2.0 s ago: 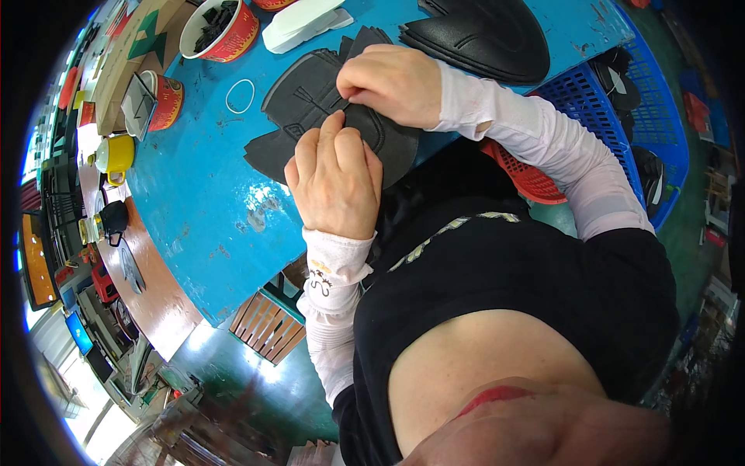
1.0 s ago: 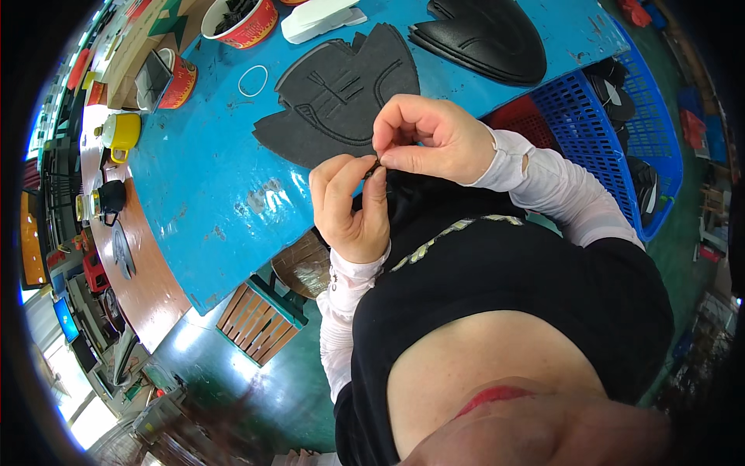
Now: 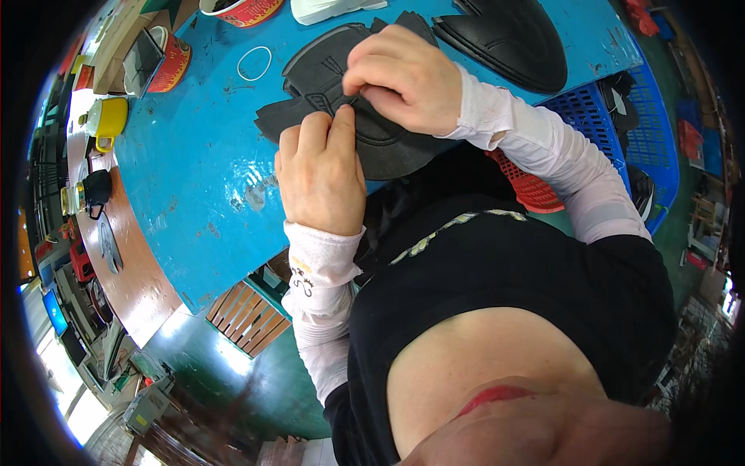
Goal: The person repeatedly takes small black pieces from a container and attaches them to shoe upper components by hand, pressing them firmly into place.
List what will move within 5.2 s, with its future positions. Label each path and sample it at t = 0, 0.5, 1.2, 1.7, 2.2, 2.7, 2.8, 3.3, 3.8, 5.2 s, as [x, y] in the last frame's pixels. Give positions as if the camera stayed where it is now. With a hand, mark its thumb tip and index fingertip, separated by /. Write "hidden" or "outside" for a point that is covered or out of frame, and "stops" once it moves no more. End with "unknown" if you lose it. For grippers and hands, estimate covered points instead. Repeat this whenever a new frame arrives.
small bunch of black strips: [337, 140] [324, 132] [365, 172] [341, 170] [319, 169] [382, 190] [403, 200] [411, 202] [391, 206] [344, 91]
left hand: [339, 142]/[348, 108] [332, 138]/[334, 116] [372, 179]/[349, 156] [329, 146]/[330, 128] [317, 168]/[310, 133] [359, 206]/[371, 160] [377, 212]/[389, 176] [402, 212]/[403, 186] [401, 205]/[393, 192] [326, 138]/[336, 102]
right hand: [365, 90]/[361, 88] [382, 90]/[370, 90] [394, 166]/[388, 159] [345, 83]/[345, 75] [436, 111]/[417, 114] [493, 167]/[487, 159] [467, 177]/[457, 172] [440, 195]/[445, 187] [418, 196]/[420, 173] [367, 77]/[361, 76]

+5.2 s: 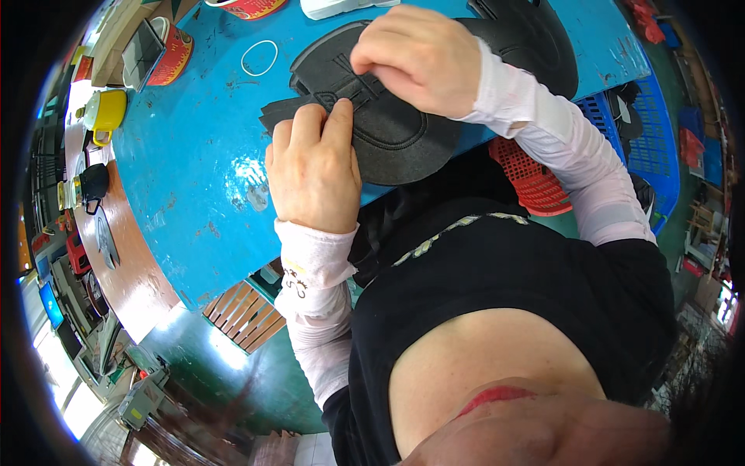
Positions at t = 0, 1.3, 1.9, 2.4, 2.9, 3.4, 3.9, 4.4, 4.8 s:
thick bunch of black strips: hidden hidden hidden outside [298, 125] [375, 206] [387, 214] [373, 217] [355, 138]
left hand: [332, 140]/[343, 103] [205, 129]/[189, 113] [210, 129]/[195, 110] [210, 127]/[198, 108] [306, 153]/[249, 131] [366, 215]/[356, 183] [388, 214]/[372, 195] [383, 196]/[378, 188] [352, 144]/[348, 116]
right hand: [376, 78]/[372, 76] outside outside outside [311, 122]/[292, 102] [396, 197]/[381, 182] [410, 205]/[417, 195] [431, 175]/[456, 153] [386, 63]/[393, 53]

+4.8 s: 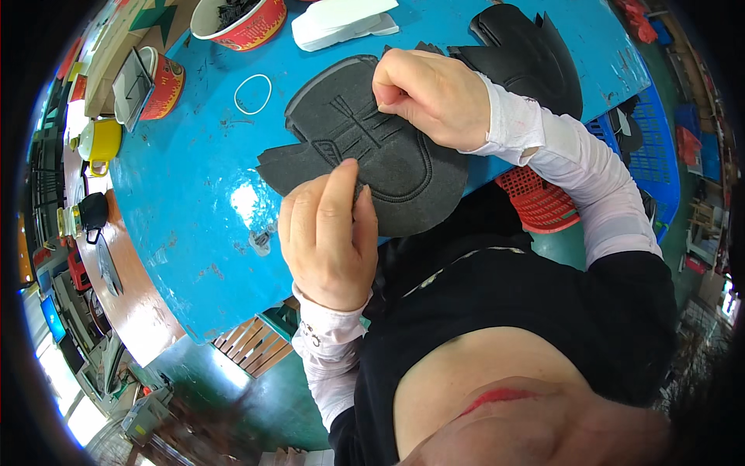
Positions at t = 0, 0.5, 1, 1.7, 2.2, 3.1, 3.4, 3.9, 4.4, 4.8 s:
black shoe upper: [370, 142] [370, 142] [370, 142] [370, 142] [370, 142] [370, 142] [370, 142] [370, 142] [439, 38] [530, 58]
thick bunch of black strips: [359, 190] [345, 185] [330, 179] [387, 237] [381, 266] hidden hidden [306, 222] [358, 277] [419, 242]
left hand: [356, 193]/[351, 168] [357, 152]/[366, 116] [354, 163]/[345, 127] [403, 241]/[380, 237] [402, 247]/[386, 241] [342, 169]/[343, 138] [342, 167]/[343, 136] [313, 208]/[296, 189] [368, 272]/[347, 252] [423, 254]/[401, 207]
right hand: [388, 104]/[395, 94] [391, 95]/[385, 92] [418, 107]/[406, 104] [406, 225]/[405, 209] [416, 241]/[431, 222] [368, 115]/[364, 113] [385, 119]/[370, 119] [423, 195]/[401, 183] [551, 85]/[545, 68] [560, 125]/[561, 116]

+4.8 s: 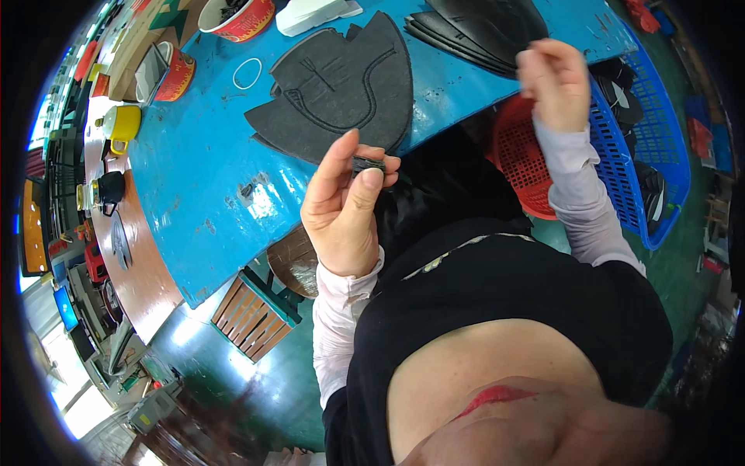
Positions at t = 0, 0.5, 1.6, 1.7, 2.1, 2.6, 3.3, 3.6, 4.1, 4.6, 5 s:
thick bunch of black strips: [368, 165] [362, 172] hidden hidden hidden hidden [345, 151] [348, 164] [352, 164] hidden hidden
left hand: [372, 176]/[350, 134] [373, 186]/[350, 166] [325, 142]/[328, 121] [330, 143]/[330, 121] [330, 136]/[326, 102] [332, 101]/[331, 77] [343, 156]/[328, 134] [348, 175]/[330, 159] [361, 167]/[336, 156] [329, 147]/[324, 124] [330, 123]/[328, 97]
right hand: [517, 65]/[518, 58] [381, 170]/[373, 155] [357, 60]/[352, 51] [353, 61]/[344, 51] [343, 72]/[339, 61] [351, 69]/[338, 60] [372, 138]/[359, 125] [369, 165]/[363, 148] [368, 166]/[367, 144] [363, 68]/[365, 55] [356, 70]/[356, 61]

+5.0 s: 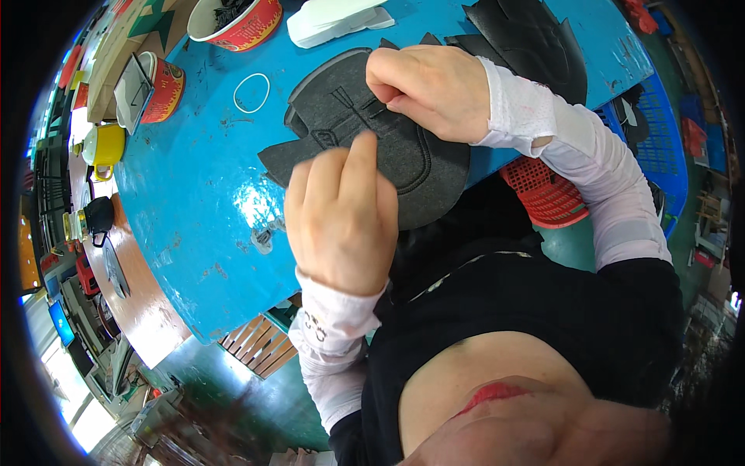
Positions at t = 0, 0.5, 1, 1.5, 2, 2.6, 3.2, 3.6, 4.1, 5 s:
thick bunch of black strips: hidden hidden [387, 228] [385, 231] [328, 189] [343, 207] [359, 225] [384, 260] hidden hidden
left hand: [365, 172]/[366, 143] [372, 149]/[371, 120] [394, 230]/[372, 216] [393, 230]/[364, 215] [327, 184]/[323, 165] [342, 161]/[339, 132] [369, 224]/[348, 187] [399, 248]/[380, 219] [400, 253]/[385, 224] [343, 203]/[344, 176]
right hand: [391, 102]/[395, 94] [417, 109]/[397, 103] [410, 225]/[409, 214] [414, 218]/[421, 204] [369, 103]/[371, 95] [359, 106]/[351, 104] [401, 204]/[385, 199] [410, 246]/[403, 235] [407, 246]/[399, 229] [370, 124]/[367, 122]

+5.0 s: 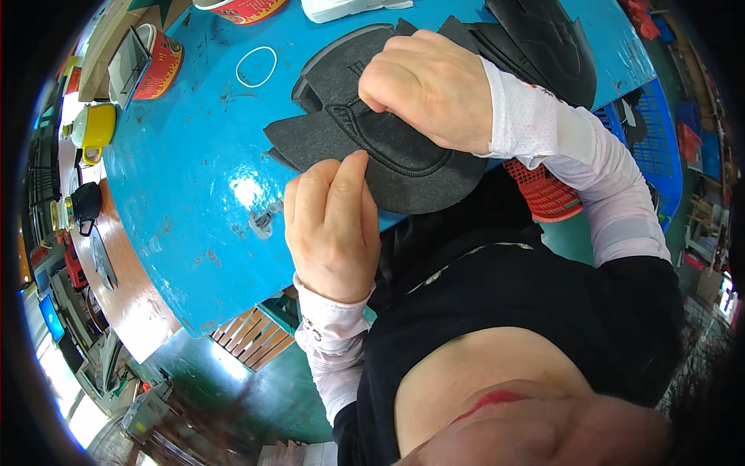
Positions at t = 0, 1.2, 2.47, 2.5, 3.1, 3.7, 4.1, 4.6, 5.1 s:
thick bunch of black strips: hidden [324, 190] [268, 222] [243, 228] stops
few black strips: hidden hidden hidden hidden [409, 217] hidden hidden hidden [421, 196]
left hand: [354, 183]/[359, 154] [336, 177]/[319, 159] [280, 216]/[267, 201] [294, 220]/[282, 205] [411, 230]/[390, 212] [377, 191]/[381, 177] [391, 168]/[393, 136] [403, 138]/[404, 103] [413, 205]/[406, 188]
right hand: [388, 101]/[387, 98] [443, 124]/[423, 127] [435, 155]/[421, 159] [435, 158]/[421, 160] [432, 209]/[435, 192] [438, 93]/[446, 84] [416, 85]/[416, 78] [427, 92]/[412, 84] [440, 193]/[432, 178]

